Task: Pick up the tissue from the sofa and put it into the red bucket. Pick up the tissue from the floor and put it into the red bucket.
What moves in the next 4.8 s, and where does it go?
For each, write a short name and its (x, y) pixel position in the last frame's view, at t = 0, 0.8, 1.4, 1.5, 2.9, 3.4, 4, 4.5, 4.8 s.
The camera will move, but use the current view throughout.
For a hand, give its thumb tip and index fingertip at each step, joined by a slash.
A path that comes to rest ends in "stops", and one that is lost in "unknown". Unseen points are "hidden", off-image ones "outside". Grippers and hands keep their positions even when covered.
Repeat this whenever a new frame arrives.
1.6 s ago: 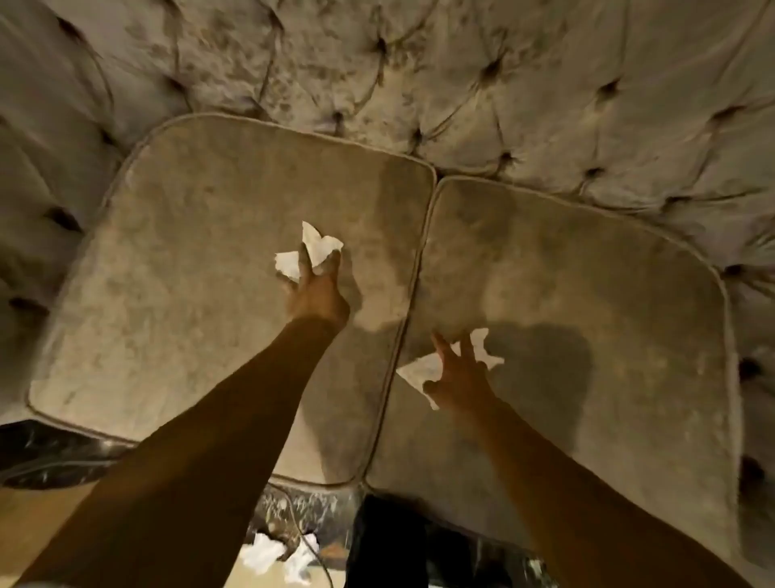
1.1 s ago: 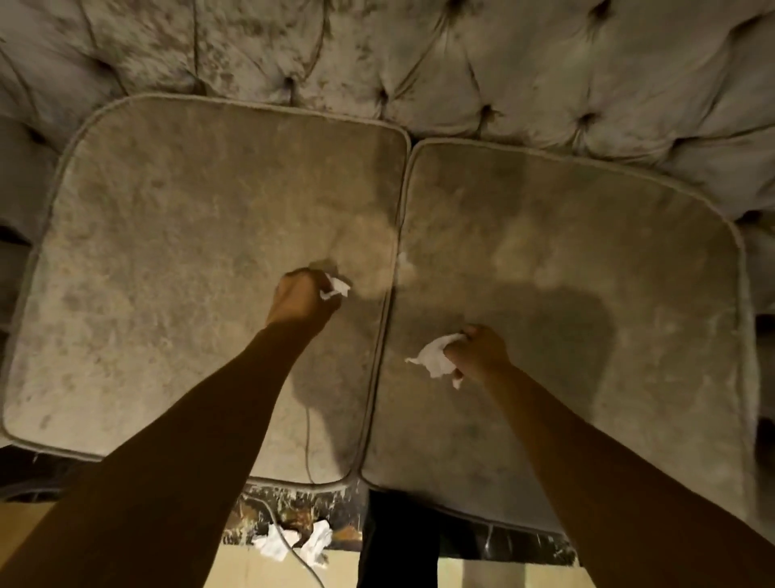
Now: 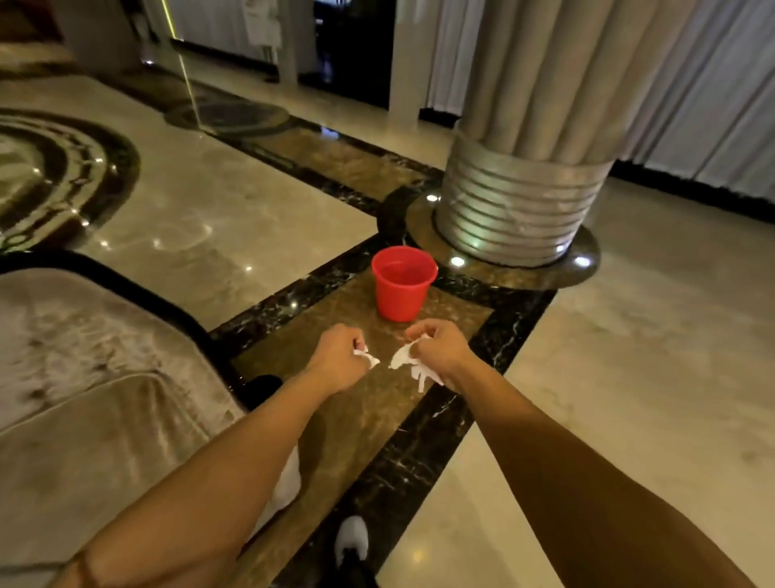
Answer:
small crumpled white tissue: (367, 358) (426, 202) (412, 203) (413, 202) hidden hidden hidden hidden hidden
crumpled white tissue: (415, 363) (453, 225) (417, 210) (420, 207) hidden hidden hidden hidden hidden
left hand: (367, 361)/(359, 359) (420, 210)/(421, 204) (414, 207)/(402, 205) (412, 207)/(400, 205) (367, 551)/outside outside outside outside outside
right hand: (416, 353)/(404, 340) (454, 214)/(449, 214) (417, 202)/(415, 205) (420, 198)/(418, 201) (259, 495)/(227, 513) outside outside outside outside

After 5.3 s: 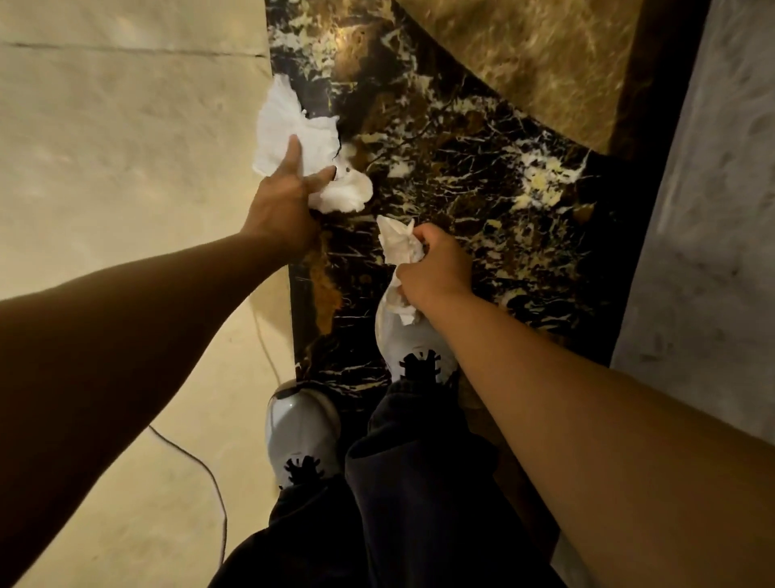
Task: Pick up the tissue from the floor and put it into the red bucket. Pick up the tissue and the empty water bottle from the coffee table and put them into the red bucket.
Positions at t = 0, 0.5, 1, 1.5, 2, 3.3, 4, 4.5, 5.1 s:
twisted white tissue: (401, 252) (423, 254) hidden hidden hidden outside hidden hidden hidden
narrow crumpled white tissue: (341, 192) (329, 171) hidden hidden hidden outside hidden hidden hidden
wide white tissue: (293, 131) (269, 109) hidden hidden hidden outside hidden hidden hidden
left hand: (323, 217)/(321, 156) (304, 192)/(289, 146) unknown
right hand: (407, 267)/(402, 246) (437, 266)/(426, 244) unknown

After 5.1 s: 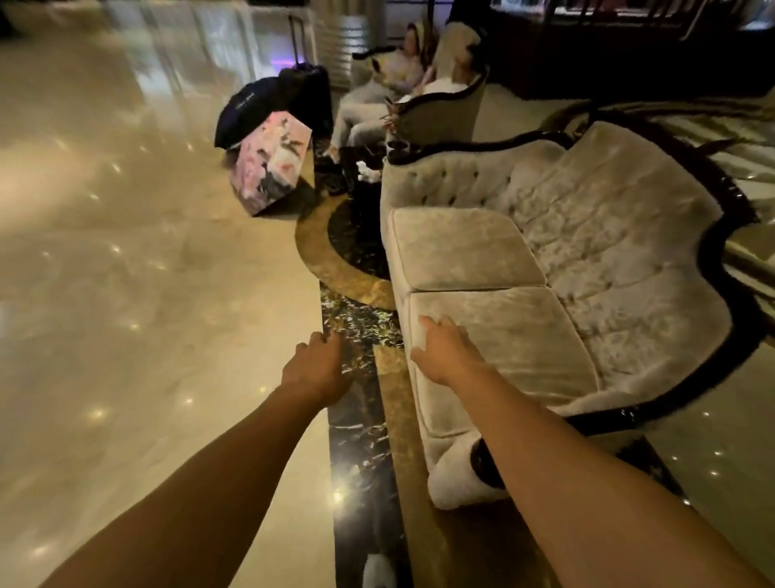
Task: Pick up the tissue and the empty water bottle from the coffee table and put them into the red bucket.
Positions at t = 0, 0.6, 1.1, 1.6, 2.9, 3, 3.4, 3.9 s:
long white tissue: (364, 170) (364, 170) (364, 170) (364, 170) (366, 173) (367, 165) (373, 124) (392, 108)
empty clear plastic water bottle: (372, 178) (372, 178) (372, 178) (372, 178) (378, 170) (376, 163) (364, 127) (370, 125)
left hand: (355, 374)/(338, 343) (305, 192)/(296, 182) (335, 147)/(333, 145) (340, 121)/(339, 123) (366, 172)/(366, 173) (364, 165)/(364, 166) (358, 125)/(359, 127) (374, 113)/(381, 116)
right hand: (415, 344)/(421, 318) (332, 176)/(336, 163) (350, 140)/(355, 136) (358, 116)/(362, 115) (370, 168)/(371, 169) (372, 160)/(373, 161) (374, 120)/(378, 123) (390, 104)/(393, 113)

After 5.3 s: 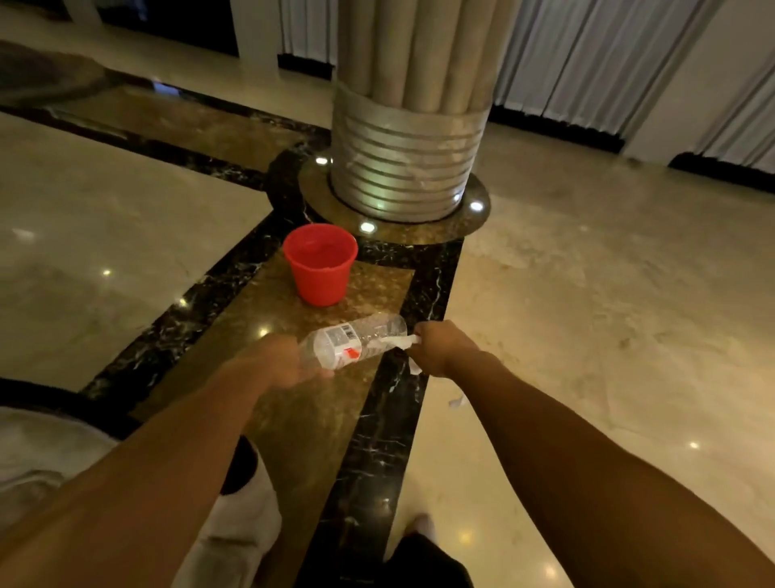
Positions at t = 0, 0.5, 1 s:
long white tissue: (401, 347) (362, 204) (328, 175)
empty clear plastic water bottle: (351, 341) (314, 191) (294, 174)
left hand: (338, 375)/(303, 359) (326, 200)/(321, 227) (303, 180)/(296, 190)
right hand: (410, 346)/(413, 345) (355, 200)/(358, 216) (328, 179)/(332, 188)

